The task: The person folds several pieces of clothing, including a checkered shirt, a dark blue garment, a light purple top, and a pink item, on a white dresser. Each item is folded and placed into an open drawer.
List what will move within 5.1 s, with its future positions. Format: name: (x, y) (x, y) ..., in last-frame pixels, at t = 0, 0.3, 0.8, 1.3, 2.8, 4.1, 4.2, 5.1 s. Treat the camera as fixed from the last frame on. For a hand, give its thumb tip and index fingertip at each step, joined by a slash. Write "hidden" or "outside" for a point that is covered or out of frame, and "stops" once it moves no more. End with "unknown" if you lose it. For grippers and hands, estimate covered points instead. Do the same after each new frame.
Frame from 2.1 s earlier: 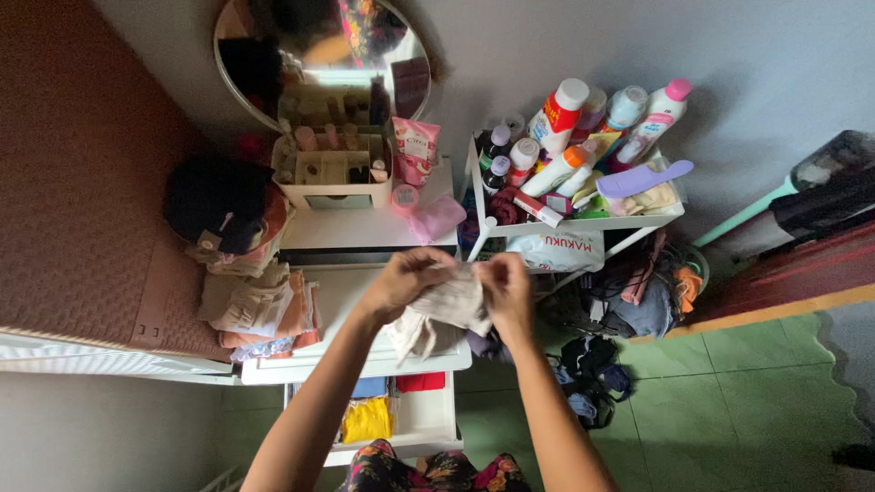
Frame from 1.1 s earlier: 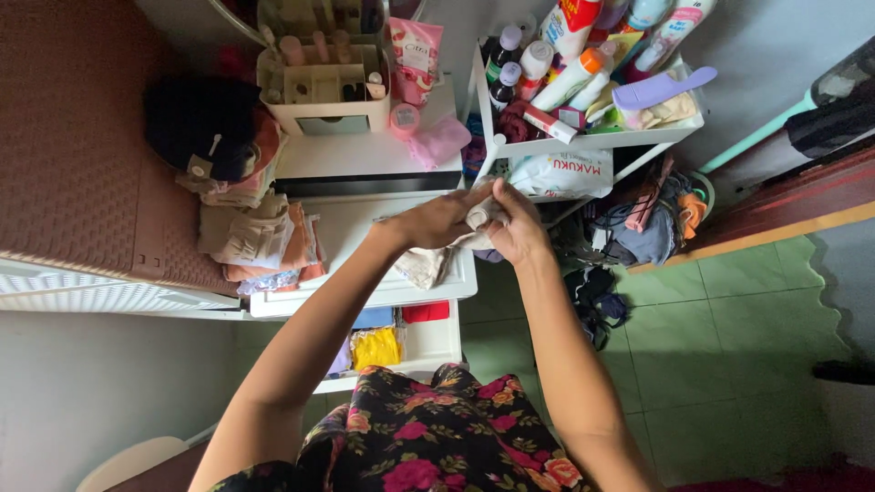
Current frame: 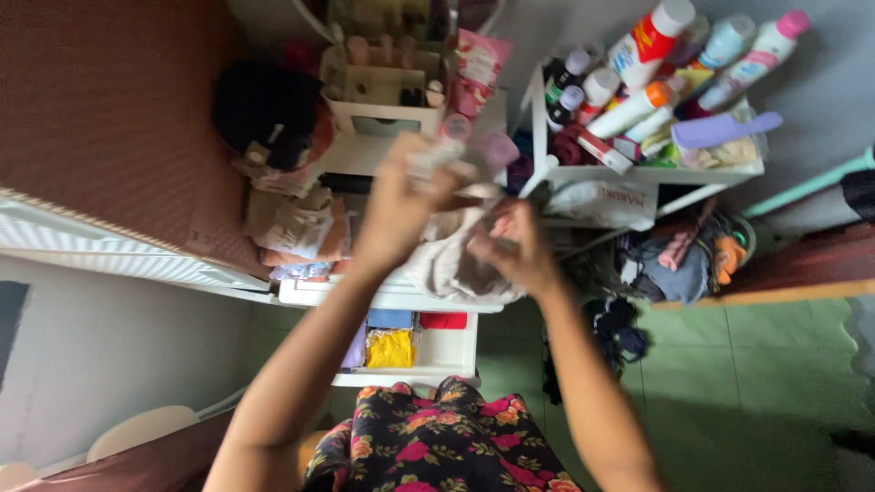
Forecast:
beige checkered shirt with dark blue hood: (454, 249) (471, 261) (505, 239) (500, 236) (451, 255) (450, 212) (447, 195) (435, 180)
left hand: (452, 170)/(443, 161) (548, 206)/(540, 172) (504, 265)/(488, 238) (482, 203)/(477, 202) (382, 225)/(378, 228) (344, 151)/(332, 128) (343, 129)/(332, 100) (332, 122)/(321, 101)
right hand: (465, 244)/(486, 214) (482, 218)/(489, 199) (508, 182)/(524, 173) (522, 176)/(544, 162) (551, 223)/(561, 206) (595, 155)/(611, 150) (602, 136)/(622, 126) (613, 157)/(622, 147)

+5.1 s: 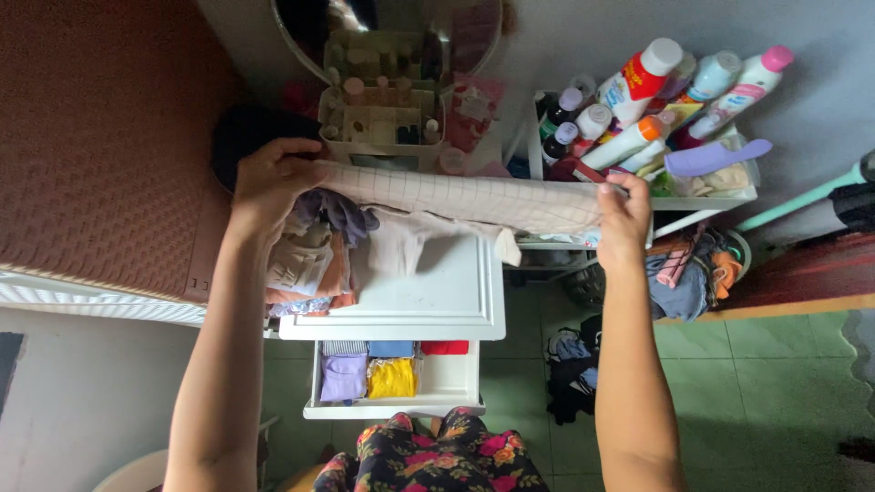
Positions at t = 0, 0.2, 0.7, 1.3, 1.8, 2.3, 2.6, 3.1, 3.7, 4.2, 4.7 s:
beige checkered shirt with dark blue hood: (431, 213) (436, 237) (434, 290) (417, 288) (411, 291) (424, 289) (429, 286) (433, 287) (435, 284) (433, 283) (426, 290)
left hand: (329, 162)/(317, 142) (328, 243)/(316, 234) (363, 331)/(353, 318) (366, 340)/(354, 333) (369, 336)/(363, 337) (363, 345)/(350, 325) (364, 330)/(365, 325) (401, 317)/(392, 309) (389, 250)/(384, 243) (372, 262)/(367, 258) (378, 317)/(382, 318)
right hand: (604, 185)/(611, 175) (572, 231)/(581, 223) (509, 301)/(517, 298) (428, 268)/(423, 257) (415, 241)/(415, 237) (501, 307)/(497, 302) (509, 301)/(510, 288) (490, 302)/(500, 283) (497, 249)/(513, 239) (518, 260)/(522, 247) (521, 293)/(516, 289)

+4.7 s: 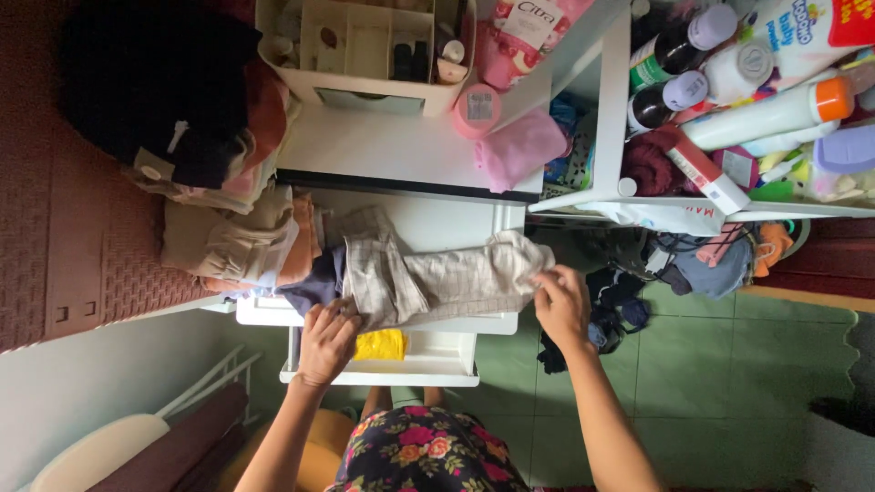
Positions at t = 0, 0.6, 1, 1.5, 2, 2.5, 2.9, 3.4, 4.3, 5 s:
beige checkered shirt with dark blue hood: (421, 280) (428, 284) (424, 278) (400, 292) (419, 310) (411, 305) (425, 295) (431, 289) (454, 283) (468, 284)
left hand: (358, 320)/(362, 322) (429, 273)/(422, 257) (355, 271)/(350, 263) (354, 333)/(344, 320) (351, 278)/(338, 266) (334, 291)/(353, 274) (354, 313)/(355, 306) (368, 274)/(365, 271) (385, 250)/(379, 232) (402, 259)/(409, 255)
right hand: (541, 286)/(535, 282) (496, 291)/(493, 262) (524, 253)/(528, 228) (366, 240)/(376, 230) (427, 361)/(422, 356) (441, 398)/(443, 371) (485, 347)/(487, 344) (523, 294)/(538, 285) (542, 278)/(551, 278) (557, 286)/(570, 283)

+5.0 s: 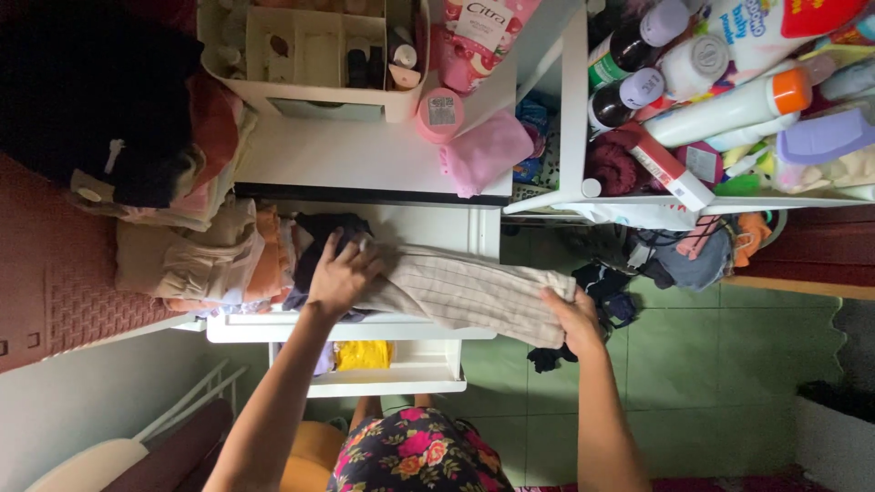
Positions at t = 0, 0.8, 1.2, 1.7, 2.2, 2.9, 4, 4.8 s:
beige checkered shirt with dark blue hood: (444, 290) (386, 279) (393, 281) (377, 284) (379, 280) (361, 278) (390, 273) (400, 287)
left hand: (376, 267)/(383, 264) (448, 311)/(419, 271) (437, 304)/(413, 265) (446, 333)/(425, 292) (386, 300)/(394, 308) (371, 337)/(378, 331) (373, 291)/(350, 267) (356, 343)/(356, 340)
right hand: (535, 288)/(549, 283) (443, 304)/(454, 274) (473, 294)/(488, 286) (443, 301)/(445, 307) (401, 277)/(418, 254) (376, 305)/(357, 292) (437, 276)/(412, 240) (459, 299)/(448, 292)

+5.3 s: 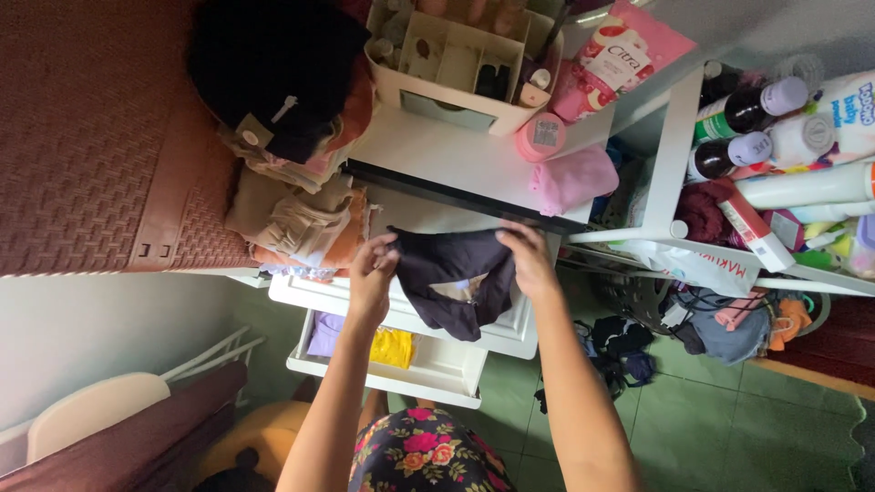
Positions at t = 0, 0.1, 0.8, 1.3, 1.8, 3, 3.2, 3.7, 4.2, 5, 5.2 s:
beige checkered shirt with dark blue hood: (451, 277) (453, 275) (458, 289) (459, 292) (468, 292) (452, 292) (450, 284) (445, 283) (450, 282) (447, 274) (443, 278)
left hand: (396, 252)/(391, 236) (386, 261)/(387, 247) (407, 307)/(416, 289) (396, 277)/(393, 268) (485, 307)/(461, 242) (413, 291)/(409, 284) (413, 258)/(417, 263) (383, 277)/(370, 259) (421, 255)/(424, 265) (418, 300)/(410, 304) (395, 303)/(390, 302)
right hand: (494, 232)/(501, 217) (509, 245)/(514, 224) (525, 292)/(523, 289) (514, 258)/(512, 257) (509, 284)/(516, 259) (485, 279)/(485, 275) (484, 262)/(484, 264) (490, 256)/(508, 250) (488, 254)/(488, 250) (486, 245)/(493, 246) (484, 246)/(492, 248)

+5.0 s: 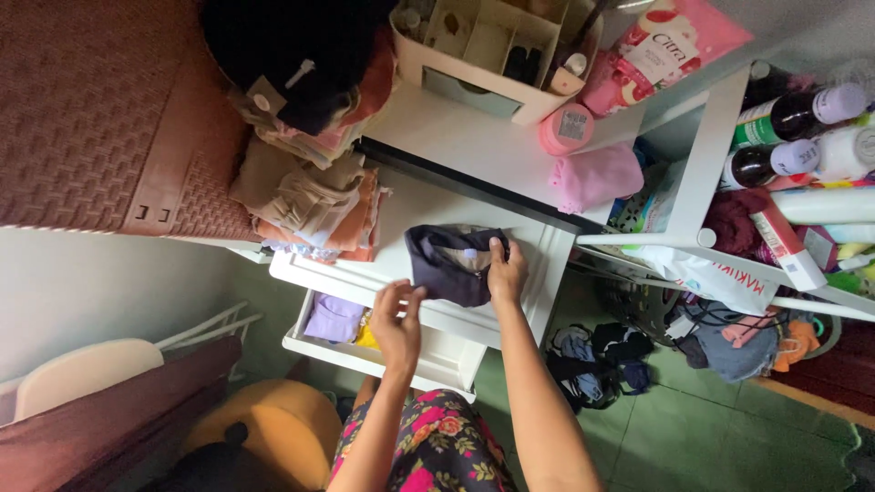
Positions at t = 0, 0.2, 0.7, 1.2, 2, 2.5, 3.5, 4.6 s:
beige checkered shirt with dark blue hood: (454, 264) (450, 267) (459, 256) (456, 271) (441, 355) (437, 352) (435, 347) (350, 424)
left hand: (423, 287)/(415, 290) (400, 288)/(394, 286) (420, 230)/(406, 230) (446, 274)/(423, 263) (434, 344)/(422, 337) (434, 340)/(419, 333) (424, 370)/(425, 359) (199, 211)/(279, 188)
right hand: (496, 237)/(503, 238) (494, 238)/(503, 240) (495, 232)/(502, 233) (466, 270)/(481, 270) (431, 366)/(459, 346) (443, 353)/(465, 341) (434, 376)/(444, 343) (273, 125)/(239, 41)

